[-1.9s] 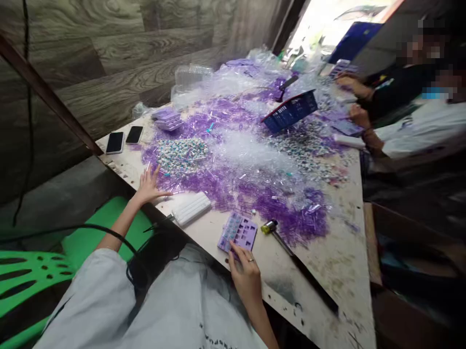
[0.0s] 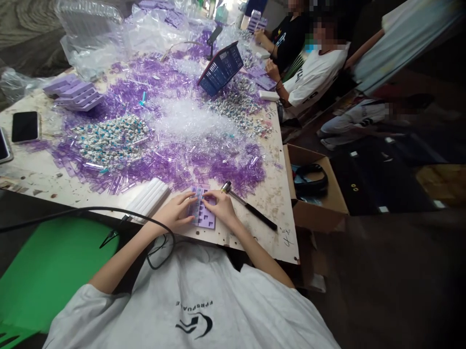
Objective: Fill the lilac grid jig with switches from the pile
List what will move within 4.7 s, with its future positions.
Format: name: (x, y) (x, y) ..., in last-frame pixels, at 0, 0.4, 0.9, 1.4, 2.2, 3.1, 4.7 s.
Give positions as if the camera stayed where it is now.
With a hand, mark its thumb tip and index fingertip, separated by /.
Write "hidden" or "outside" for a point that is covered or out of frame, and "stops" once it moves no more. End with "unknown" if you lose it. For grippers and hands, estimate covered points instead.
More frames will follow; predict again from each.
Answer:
left hand: (195, 216)/(200, 200) (194, 215)/(200, 198) (194, 215)/(199, 196) (194, 215)/(199, 197) (177, 168)/(182, 162) (194, 145)/(194, 135) (161, 200)/(160, 204)

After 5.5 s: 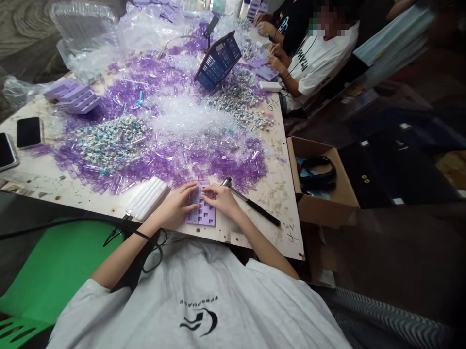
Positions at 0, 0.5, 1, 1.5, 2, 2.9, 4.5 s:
lilac grid jig: (201, 206) (201, 206) (201, 206) (201, 206) (201, 206) (199, 209) (167, 218)
white power bank: (148, 199) (148, 199) (148, 199) (148, 199) (148, 199) (98, 230) (25, 174)
left hand: (198, 205)/(201, 187) (199, 205)/(201, 188) (198, 204)/(200, 187) (198, 205)/(200, 188) (189, 206)/(187, 188) (107, 238)/(89, 222) outside
right hand: (203, 195)/(201, 192) (202, 198)/(199, 196) (202, 196)/(201, 196) (203, 195)/(200, 194) (202, 198)/(199, 198) (196, 215)/(195, 200) (165, 235)/(152, 223)

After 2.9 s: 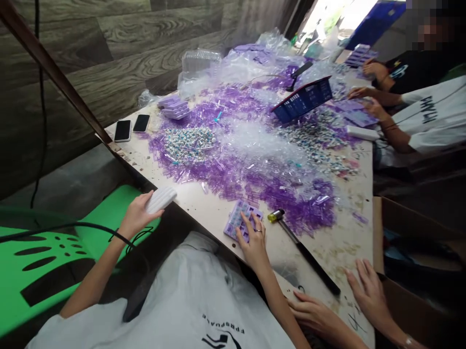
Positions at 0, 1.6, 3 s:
lilac grid jig: (242, 223) (210, 217) (169, 208)
white power bank: (159, 201) (133, 146) (133, 146)
left hand: (163, 209)/(156, 192) (110, 160)/(109, 156) unknown
right hand: (239, 227)/(241, 213) (205, 230)/(199, 215) (168, 223)/(157, 205)

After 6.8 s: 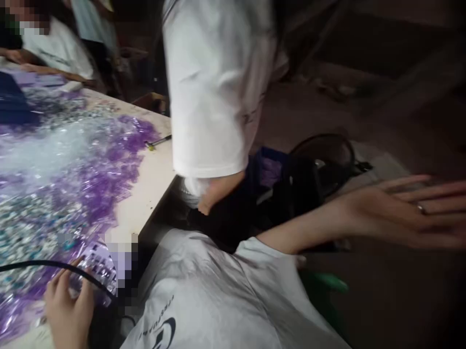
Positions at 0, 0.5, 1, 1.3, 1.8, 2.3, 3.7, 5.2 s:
lilac grid jig: hidden (92, 283) (92, 285) (94, 276) (78, 270) stops
right hand: (437, 181)/(402, 168) (129, 264)/(105, 271) (97, 253)/(83, 256) (96, 261)/(78, 269) (78, 244)/(73, 244) (72, 245)/(41, 229) (72, 252)/(70, 256) (87, 259)/(80, 264)

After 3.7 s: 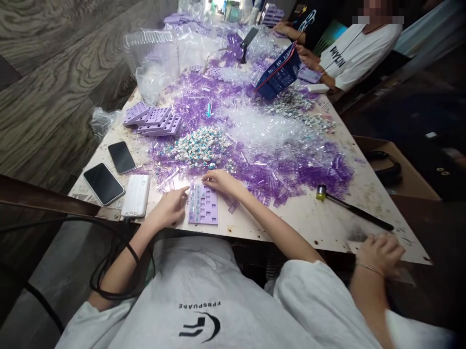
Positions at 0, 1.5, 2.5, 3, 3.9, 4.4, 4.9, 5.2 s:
small keyboard switch: hidden hidden hidden (227, 139) (227, 140) (215, 195) (205, 196) (203, 196)
left hand: (184, 205)/(192, 189) (197, 203)/(202, 191) (199, 206)/(205, 194) (201, 208)/(208, 194) (201, 209)/(201, 191) (201, 207)/(202, 191) (200, 208)/(202, 191) (201, 208)/(205, 195)
right hand: (204, 183)/(201, 183) (206, 199)/(202, 196) (221, 187)/(219, 179) (226, 145)/(225, 142) (226, 146)/(223, 142) (215, 200)/(212, 196) (206, 198)/(204, 195) (205, 198)/(203, 196)

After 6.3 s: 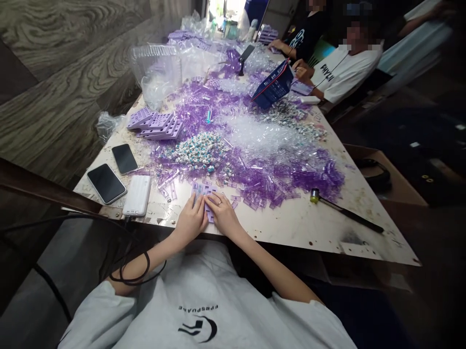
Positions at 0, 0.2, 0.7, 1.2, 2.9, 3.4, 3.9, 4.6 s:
small keyboard switch: hidden hidden (224, 178) (229, 184) hidden hidden hidden (203, 202)
right hand: (215, 209)/(201, 197) (229, 188)/(221, 180) (225, 181)/(223, 175) (229, 185)/(228, 184) (220, 195)/(217, 194) unknown

